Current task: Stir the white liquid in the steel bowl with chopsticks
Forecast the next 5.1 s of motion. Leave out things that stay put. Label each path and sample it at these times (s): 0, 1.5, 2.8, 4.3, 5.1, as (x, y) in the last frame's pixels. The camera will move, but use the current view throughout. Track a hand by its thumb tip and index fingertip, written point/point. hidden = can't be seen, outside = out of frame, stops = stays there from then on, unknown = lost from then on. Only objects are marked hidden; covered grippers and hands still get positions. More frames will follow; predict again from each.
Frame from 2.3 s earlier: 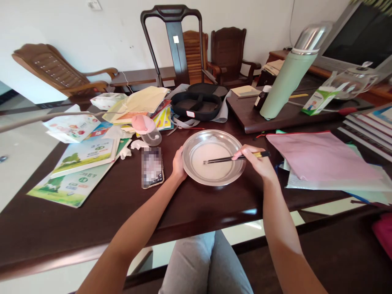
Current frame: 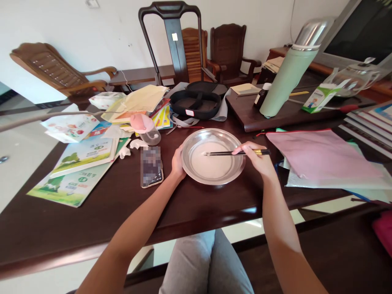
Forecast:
pair of black chopsticks with gold bands: (238, 153) (254, 154) (255, 154) (238, 158) (249, 158)
right hand: (242, 145)/(236, 155) (258, 139)/(248, 154) (259, 138)/(249, 153) (242, 147)/(238, 159) (255, 140)/(246, 155)

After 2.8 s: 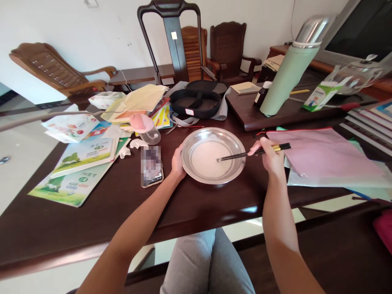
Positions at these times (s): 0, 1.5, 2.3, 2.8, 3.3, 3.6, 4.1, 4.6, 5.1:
pair of black chopsticks with gold bands: (255, 153) (238, 157) (249, 157) (243, 157) (237, 155) (252, 155) (243, 157) (237, 157) (236, 155)
right hand: (259, 137)/(249, 152) (242, 146)/(238, 159) (255, 139)/(246, 155) (246, 144)/(240, 157) (242, 146)/(236, 157) (257, 139)/(247, 154) (245, 144)/(239, 157) (241, 146)/(236, 158) (241, 146)/(235, 156)

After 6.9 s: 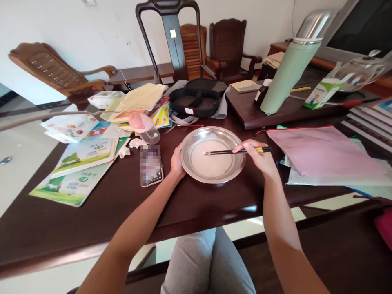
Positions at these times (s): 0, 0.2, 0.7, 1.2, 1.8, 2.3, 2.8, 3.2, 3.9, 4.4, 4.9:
pair of black chopsticks with gold bands: (239, 151) (255, 153) (251, 155) (247, 156) (237, 153) (243, 150) (251, 150) (244, 150) (247, 156) (243, 156) (239, 157)
right hand: (243, 143)/(237, 153) (260, 136)/(249, 152) (256, 138)/(247, 154) (250, 140)/(244, 154) (241, 145)/(236, 155) (247, 140)/(240, 151) (255, 136)/(246, 150) (248, 140)/(240, 152) (251, 140)/(243, 155) (245, 144)/(240, 157) (243, 145)/(237, 157)

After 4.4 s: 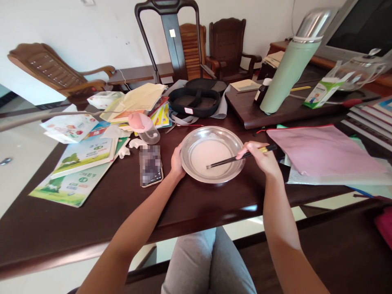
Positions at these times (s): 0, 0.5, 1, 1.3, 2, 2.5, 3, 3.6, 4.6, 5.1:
pair of black chopsticks with gold bands: (243, 156) (239, 156) (236, 155) (253, 154) (242, 151) (241, 150) (244, 149) (251, 153) (240, 154) (237, 153)
right hand: (245, 143)/(239, 156) (242, 145)/(237, 157) (241, 145)/(236, 156) (258, 136)/(249, 152) (245, 141)/(239, 152) (245, 139)/(240, 152) (248, 138)/(241, 150) (257, 137)/(247, 151) (244, 142)/(238, 154) (242, 143)/(236, 154)

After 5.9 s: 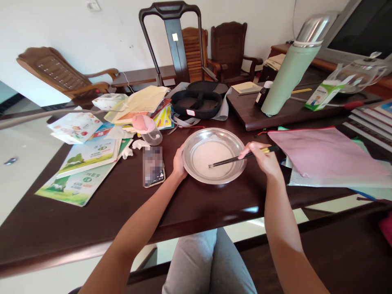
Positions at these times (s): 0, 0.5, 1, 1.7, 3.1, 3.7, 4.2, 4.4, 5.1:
pair of black chopsticks with gold bands: (244, 157) (239, 156) (238, 154) (251, 155) (244, 157) (237, 156) (239, 153) (255, 151) (236, 156)
right hand: (247, 142)/(243, 157) (243, 145)/(239, 156) (242, 145)/(237, 156) (255, 139)/(246, 154) (248, 142)/(242, 156) (241, 147)/(235, 158) (242, 145)/(236, 155) (261, 135)/(250, 151) (240, 147)/(236, 158)

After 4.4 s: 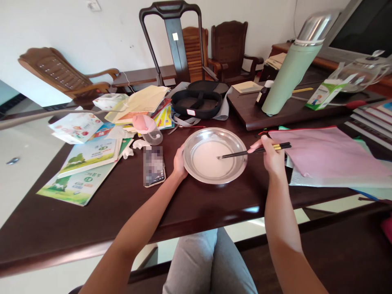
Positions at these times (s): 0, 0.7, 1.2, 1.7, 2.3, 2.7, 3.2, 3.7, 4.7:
pair of black chopsticks with gold bands: (255, 151) (237, 156) (238, 154) (243, 151) (256, 151) (253, 151) (256, 153) (254, 155) (244, 158)
right hand: (261, 134)/(250, 150) (241, 147)/(236, 158) (241, 146)/(235, 156) (246, 142)/(239, 152) (262, 135)/(250, 150) (257, 137)/(246, 151) (261, 136)/(249, 153) (259, 138)/(248, 154) (247, 144)/(241, 158)

